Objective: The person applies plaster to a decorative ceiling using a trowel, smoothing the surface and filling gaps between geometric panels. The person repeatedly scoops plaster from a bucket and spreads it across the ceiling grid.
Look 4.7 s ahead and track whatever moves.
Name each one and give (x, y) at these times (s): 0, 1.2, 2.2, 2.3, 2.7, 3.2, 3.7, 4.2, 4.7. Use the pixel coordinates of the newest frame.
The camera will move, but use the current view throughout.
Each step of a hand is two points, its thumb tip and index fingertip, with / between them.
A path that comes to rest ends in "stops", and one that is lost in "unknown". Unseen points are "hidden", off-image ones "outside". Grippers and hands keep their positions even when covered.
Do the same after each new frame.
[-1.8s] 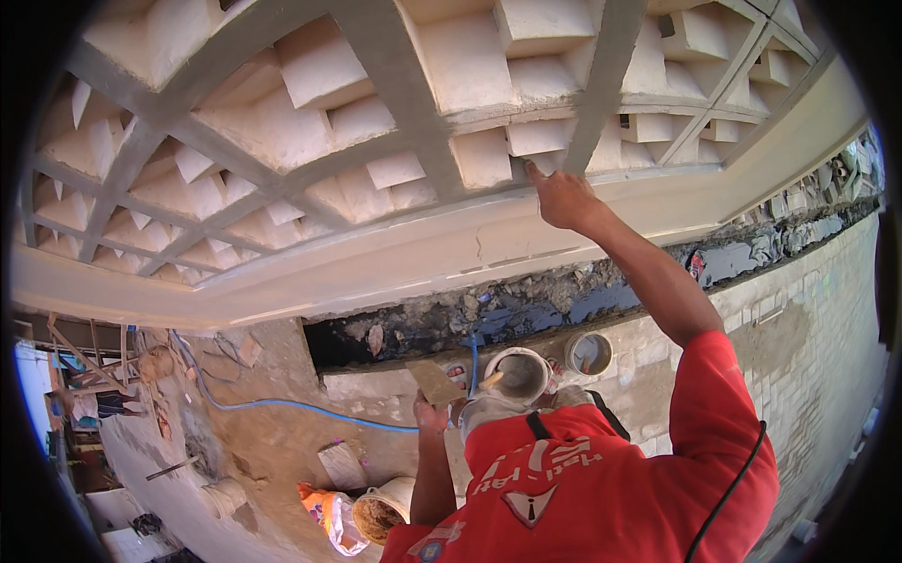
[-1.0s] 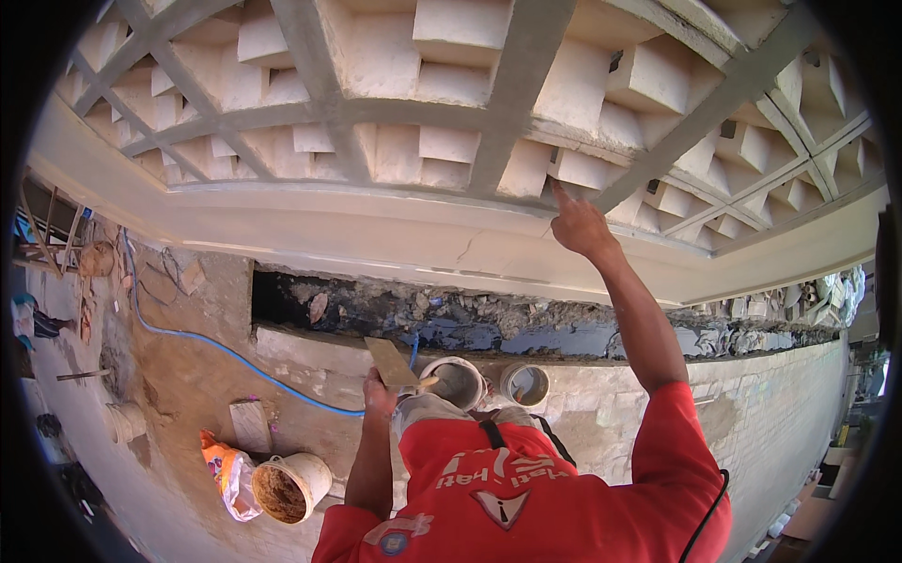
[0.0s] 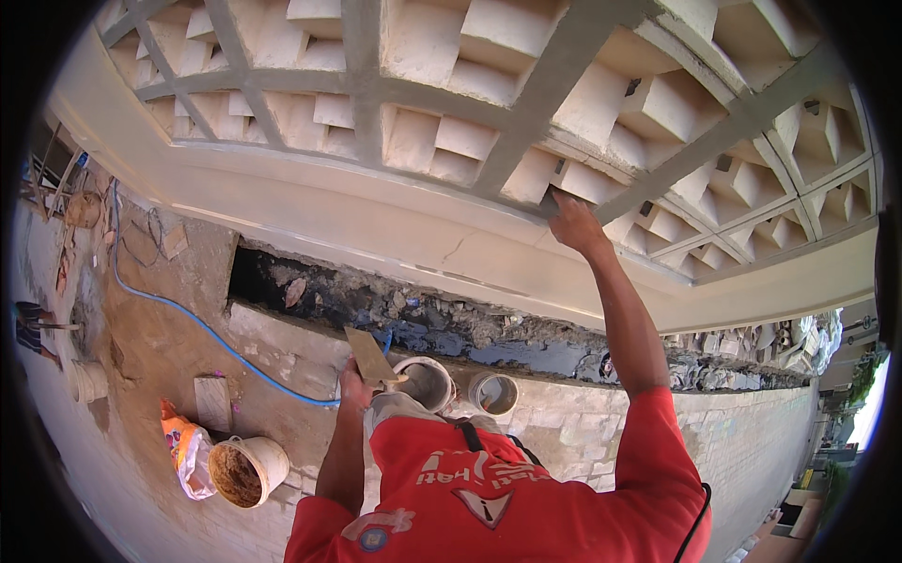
flat rectangular plastering float: (369, 355) (368, 361) (370, 344) (368, 341) (357, 327) (349, 319) (342, 321) (340, 316) (345, 310)
small pointed trowel: (551, 198) (537, 202) (551, 204) (551, 204) (559, 207) (561, 210) (559, 208) (562, 213) (551, 208)
left hand: (352, 355)/(364, 350) (354, 358)/(370, 350) (354, 345)/(366, 338) (352, 341)/(366, 334) (339, 323)/(354, 320) (332, 312)/(345, 309) (328, 315)/(341, 311) (326, 309)/(340, 305) (331, 303)/(343, 299)
right hand: (559, 219)/(555, 190) (545, 236)/(538, 207) (550, 257)/(559, 216) (545, 257)/(558, 217) (538, 248)/(564, 212) (561, 256)/(570, 215) (535, 253)/(568, 219) (539, 253)/(569, 222) (531, 250)/(552, 216)

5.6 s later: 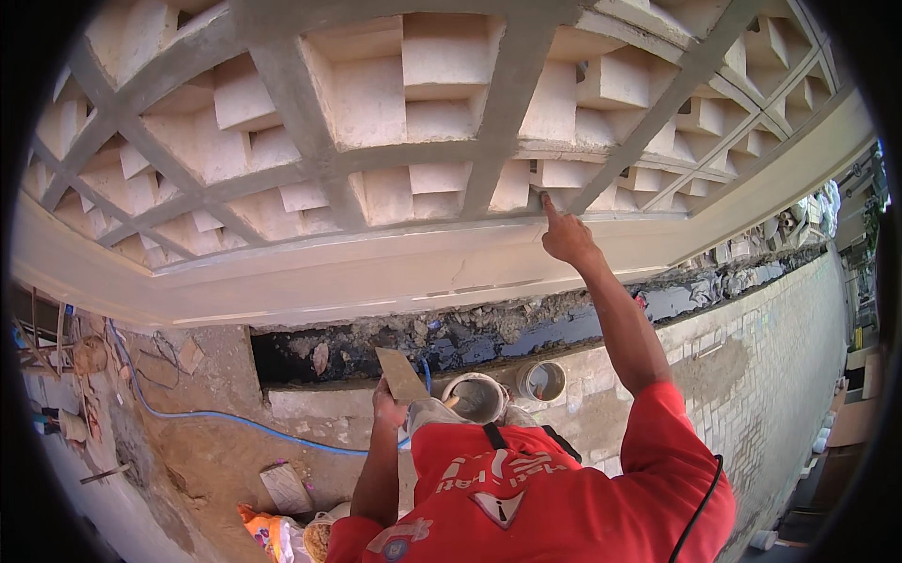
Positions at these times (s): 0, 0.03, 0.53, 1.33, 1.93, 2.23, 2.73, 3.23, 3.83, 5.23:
flat rectangular plastering float: (400, 374) (403, 375) (437, 384) (445, 393) (422, 400) (384, 395) (368, 383) (351, 379) (342, 380) (346, 368)
small pointed trowel: (540, 193) (545, 197) (540, 188) (546, 191) (552, 208) (576, 218) (520, 219) (582, 223) (500, 224) (534, 214)
left hand: (383, 375)/(395, 367) (385, 376)/(397, 368) (417, 394)/(425, 383) (431, 400)/(435, 387) (405, 404)/(415, 392) (370, 399)/(380, 388) (350, 382)/(363, 373) (332, 373)/(345, 366) (324, 376)/(337, 369) (328, 363)/(343, 356)
right hand: (554, 235)/(548, 195) (558, 237)/(552, 197) (561, 229)/(549, 189) (567, 228)/(558, 189) (537, 248)/(561, 218) (546, 237)/(574, 215) (505, 241)/(526, 220) (551, 234)/(580, 222) (455, 226)/(503, 226) (506, 246)/(538, 220)

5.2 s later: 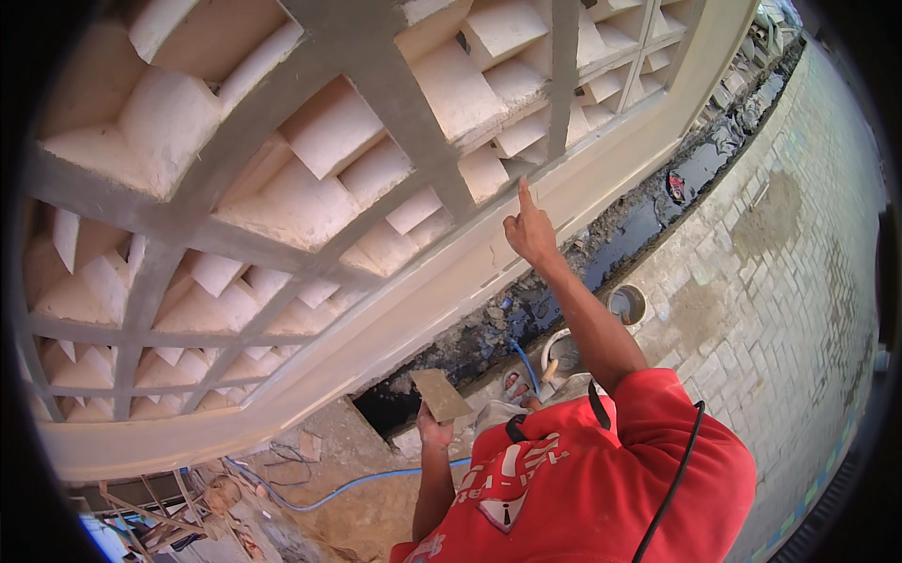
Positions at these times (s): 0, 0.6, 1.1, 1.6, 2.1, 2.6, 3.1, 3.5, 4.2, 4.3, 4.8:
small pointed trowel: (520, 177) (513, 176) (518, 177) (514, 184) (515, 167) (514, 171) (517, 179) (498, 188) (503, 191) (493, 198) (487, 211)
right hand: (513, 222)/(528, 180) (503, 222)/(522, 181) (499, 221)/(524, 184) (502, 225)/(523, 186) (517, 209)/(525, 164) (524, 211)/(520, 171) (517, 206)/(515, 175) (499, 238)/(508, 190) (485, 238)/(508, 194) (477, 247)/(498, 201) (475, 252)/(495, 209)

